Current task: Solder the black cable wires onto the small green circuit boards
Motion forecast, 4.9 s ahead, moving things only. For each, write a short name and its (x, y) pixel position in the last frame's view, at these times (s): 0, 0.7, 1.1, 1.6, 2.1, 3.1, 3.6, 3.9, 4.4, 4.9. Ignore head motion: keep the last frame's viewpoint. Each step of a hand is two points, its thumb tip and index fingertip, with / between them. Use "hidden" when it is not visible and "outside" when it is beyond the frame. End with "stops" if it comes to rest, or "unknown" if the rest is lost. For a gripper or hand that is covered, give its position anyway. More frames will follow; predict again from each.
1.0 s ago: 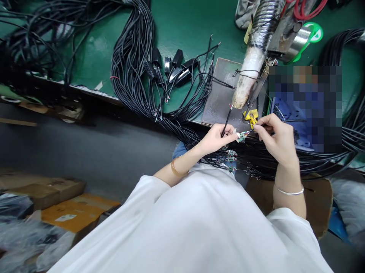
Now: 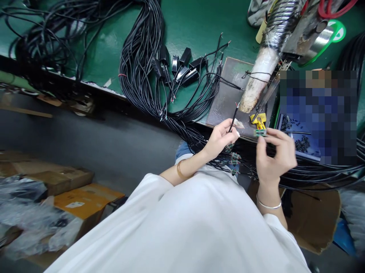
small green circuit board: (261, 133) (252, 130) (251, 128) (254, 124) (256, 121) (257, 121) (255, 126) (259, 146) (249, 146) (252, 151)
black cable with stripped wires: (234, 118) (240, 122) (243, 118) (240, 115) (245, 110) (247, 111) (247, 116) (249, 125) (216, 134) (236, 138)
left hand: (242, 132)/(240, 130) (248, 134)/(243, 138) (250, 131)/(241, 136) (249, 126)/(243, 132) (251, 124)/(248, 127) (250, 124)/(246, 129) (249, 130)/(245, 136) (254, 134)/(253, 133) (222, 132)/(226, 132) (244, 144)/(243, 139)
right hand: (260, 139)/(262, 139) (253, 136)/(256, 140) (251, 134)/(254, 137) (253, 131)/(256, 135) (254, 130)/(256, 131) (254, 130)/(257, 130) (258, 131)/(259, 132) (262, 145)/(265, 147) (253, 143)/(257, 145) (257, 149)/(260, 151)

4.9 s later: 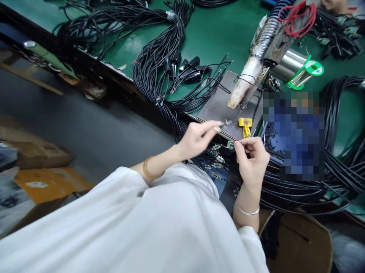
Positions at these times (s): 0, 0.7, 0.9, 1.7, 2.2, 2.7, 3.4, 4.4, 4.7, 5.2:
small green circuit board: (231, 145) (233, 143) (228, 134) (236, 144) (234, 134) (232, 131) (236, 127) (240, 121) stops
black cable with stripped wires: (217, 127) (221, 129) (216, 131) (221, 136) (220, 132) (221, 127) (222, 125) (227, 119) stops
left hand: (222, 131)/(224, 131) (226, 131)/(219, 139) (224, 134)/(219, 140) (227, 139)/(226, 142) (229, 133)/(225, 139) (228, 132)/(223, 135) (230, 127)/(225, 131) (235, 120)/(229, 126) (235, 119)/(229, 126) (231, 122)/(227, 126)
right hand: (236, 143)/(239, 147) (244, 143)/(246, 139) (230, 143)/(230, 134) (239, 144)/(238, 139) (238, 131)/(237, 130) (239, 131)/(238, 126) (234, 135)/(235, 134) (237, 127)/(238, 129) (237, 126)/(237, 128) (235, 129)/(236, 131)

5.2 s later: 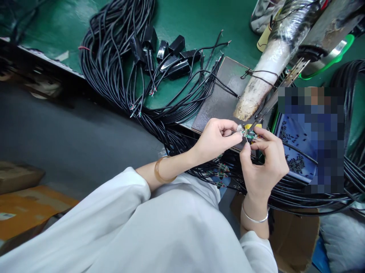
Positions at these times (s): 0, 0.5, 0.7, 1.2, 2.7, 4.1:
small green circuit board: (250, 136) (250, 138) (252, 137) (254, 136) (252, 137) (246, 157)
black cable with stripped wires: (232, 133) (232, 134) (233, 132) (235, 133) (233, 134) (226, 157)
left hand: (241, 135)/(235, 141) (241, 139)/(235, 142) (242, 138)/(237, 140) (245, 135)/(240, 140) (243, 138)/(239, 143) (241, 151)/(228, 162)
right hand: (246, 145)/(249, 149) (247, 145)/(250, 150) (247, 143)/(251, 148) (248, 143)/(251, 146) (247, 143)/(251, 147) (248, 159)/(252, 162)

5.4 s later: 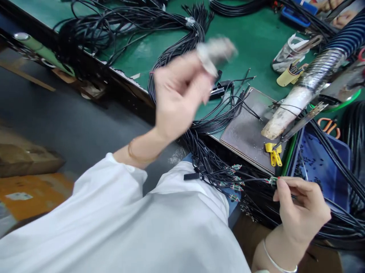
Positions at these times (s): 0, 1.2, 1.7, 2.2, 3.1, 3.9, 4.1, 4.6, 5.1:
small green circuit board: (273, 181) (269, 168) (267, 168) (273, 170) (270, 169) (271, 158) (272, 157) stops
black cable with stripped wires: hidden (251, 164) (250, 162) (251, 160) (252, 157) (253, 151) (255, 150) (257, 147) (257, 148)
left hand: (219, 78)/(235, 68) (264, 167)/(261, 171) (262, 166)/(261, 170) (265, 164)/(259, 171) (262, 161)/(259, 166) (261, 155)/(258, 159) (264, 153)/(261, 158) (267, 150)/(266, 155) (264, 152)/(262, 156)
right hand: (275, 180)/(283, 183) (275, 164)/(279, 170) (273, 165)/(278, 170) (289, 180)/(287, 174) (275, 183)/(280, 184) (268, 165)/(271, 168) stops

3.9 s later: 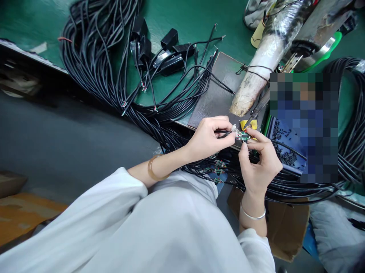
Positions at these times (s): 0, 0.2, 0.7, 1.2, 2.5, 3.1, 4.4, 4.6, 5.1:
left hand: (234, 135)/(231, 141) (236, 133)/(235, 139) (239, 129)/(239, 134) (236, 131)/(235, 136) (239, 131)/(234, 136) (241, 131)/(236, 136) stops
right hand: (243, 145)/(244, 148) (243, 144)/(246, 147) (245, 141)/(247, 143) (243, 143)/(246, 146) (244, 140)/(246, 142) stops

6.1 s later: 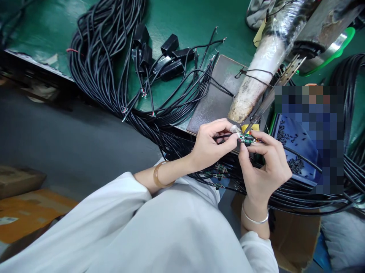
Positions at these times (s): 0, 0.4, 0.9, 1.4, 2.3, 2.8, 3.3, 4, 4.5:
black cable with stripped wires: (226, 136) (226, 135) (227, 136) (226, 135) (221, 141) (224, 136) stops
left hand: (238, 136)/(237, 139) (237, 137)/(234, 140) (238, 136)/(235, 140) (238, 136)/(236, 139) (234, 143)/(233, 148) (236, 139)/(236, 144) (237, 137)/(236, 141) (236, 138)/(234, 144) (236, 137)/(234, 144)

